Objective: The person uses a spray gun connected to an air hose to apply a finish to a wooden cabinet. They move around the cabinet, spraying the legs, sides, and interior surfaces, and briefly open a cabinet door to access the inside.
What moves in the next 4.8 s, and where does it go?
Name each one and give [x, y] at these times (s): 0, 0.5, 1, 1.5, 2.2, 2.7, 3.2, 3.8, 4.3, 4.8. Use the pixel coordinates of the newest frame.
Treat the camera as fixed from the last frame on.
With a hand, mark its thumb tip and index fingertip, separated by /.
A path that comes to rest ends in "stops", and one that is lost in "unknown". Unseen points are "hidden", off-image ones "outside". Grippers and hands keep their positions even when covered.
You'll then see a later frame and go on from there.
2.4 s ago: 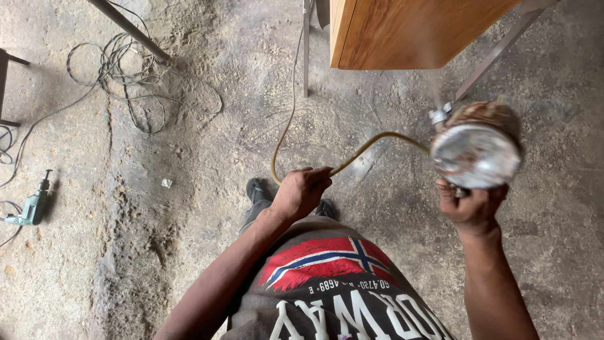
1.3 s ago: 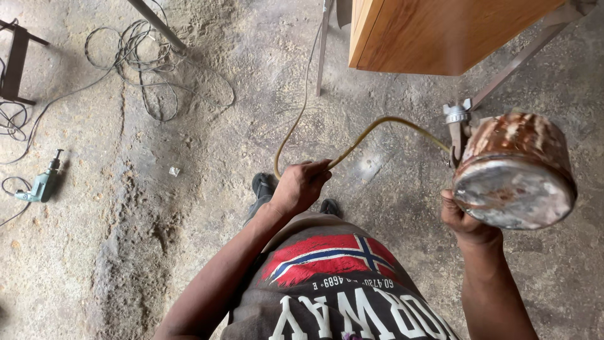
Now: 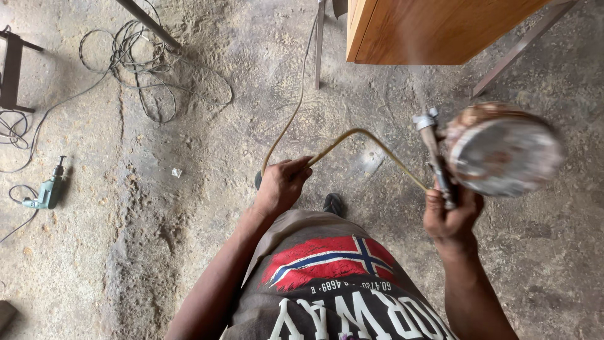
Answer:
metal spray gun with paint cup: [481, 151] [389, 148] [436, 164] outside [496, 153] [463, 161] [365, 127] [286, 29] outside outside
yellow air hose: [330, 148] [334, 167] [344, 161] [373, 142] [364, 162] [345, 160] [286, 122] [192, 18] outside outside
left hand: [309, 172]/[310, 158] [316, 182]/[320, 173] [322, 176]/[325, 165] [336, 168]/[338, 156] [337, 177]/[342, 166] [324, 172]/[326, 162] [268, 134]/[267, 120] [161, 27]/[165, 13] outside outside
right hand: [438, 190]/[441, 164] [384, 184]/[400, 173] [416, 200]/[433, 186] [529, 227]/[525, 205] [463, 185]/[469, 178] [428, 189]/[438, 184] [346, 162]/[359, 148] [256, 69]/[274, 60] outside outside

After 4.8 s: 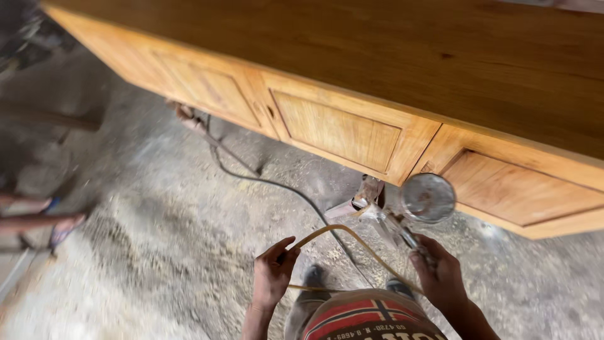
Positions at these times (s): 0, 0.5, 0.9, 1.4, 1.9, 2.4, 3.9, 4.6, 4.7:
metal spray gun with paint cup: [420, 208] [450, 263] [460, 292] outside [551, 337] outside [529, 334] [497, 309] [499, 311]
yellow air hose: [316, 233] [311, 210] [335, 238] [400, 264] [361, 244] [417, 250] [423, 256] [359, 273] [344, 255]
wooden panelled cabinet door: [519, 189] [519, 189] [519, 189] [519, 189] [519, 189] [494, 181] [593, 305] stops
left hand: [294, 251]/[291, 240] [287, 210]/[290, 203] [311, 247]/[313, 236] [355, 279]/[361, 266] [348, 275]/[348, 247] [397, 172]/[415, 155] [410, 288]/[431, 268] [342, 304]/[344, 302] [341, 280]/[344, 280]
right hand: [415, 256]/[415, 238] [404, 299]/[425, 285] [416, 322]/[431, 308] outside outside/[487, 339] outside [471, 336]/[482, 329] [467, 338]/[455, 310] [473, 330]/[457, 308]

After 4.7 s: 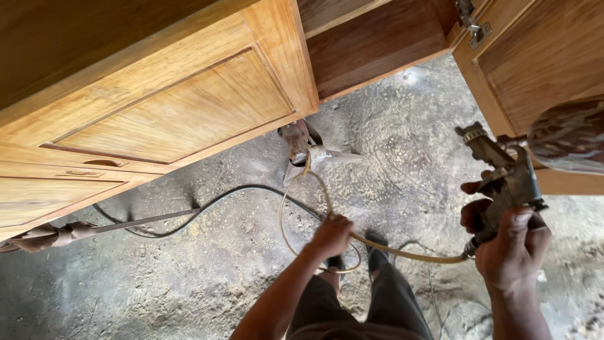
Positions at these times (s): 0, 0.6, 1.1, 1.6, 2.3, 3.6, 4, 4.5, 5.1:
metal spray gun with paint cup: [533, 159] [489, 94] [365, 222] [500, 83] [415, 31] [451, 26] [369, 123] [436, 104] [504, 3]
yellow air hose: [332, 212] [289, 196] [315, 248] [345, 215] [303, 173] [312, 174] [271, 171] [266, 174] [329, 163]
left hand: [349, 236]/[351, 234] [304, 221]/[298, 203] [324, 266]/[321, 248] [334, 213]/[333, 215] [298, 177]/[290, 183] [304, 168]/[294, 168] [369, 202]/[386, 181] [363, 209]/[364, 165] [322, 170]/[315, 166]
right hand: [530, 208]/[483, 189] [461, 149]/[437, 136] [346, 255]/[343, 239] [515, 131]/[491, 114] [421, 68]/[412, 66] [421, 123]/[410, 116] [375, 198]/[370, 170] [400, 178]/[401, 155] [512, 28]/[491, 44]

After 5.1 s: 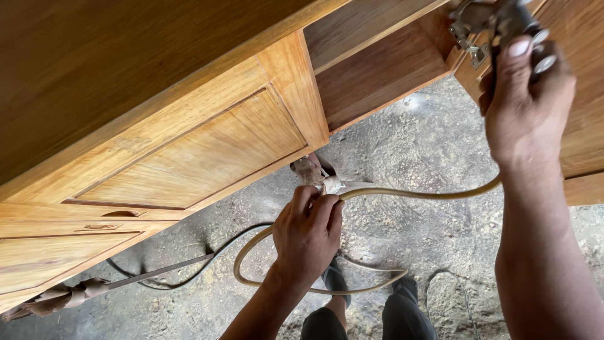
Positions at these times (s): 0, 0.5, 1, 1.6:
metal spray gun with paint cup: [505, 24] [439, 49] [534, 39] [525, 65]
yellow air hose: [347, 195] [340, 199] [366, 201] [369, 207]
left hand: [342, 203]/[334, 199] [335, 207]/[326, 203] [358, 210]/[350, 205] [362, 215]/[353, 212]
right hand: [519, 44]/[497, 62] [443, 101]/[434, 119] [533, 76]/[524, 92] [523, 127]/[499, 139]

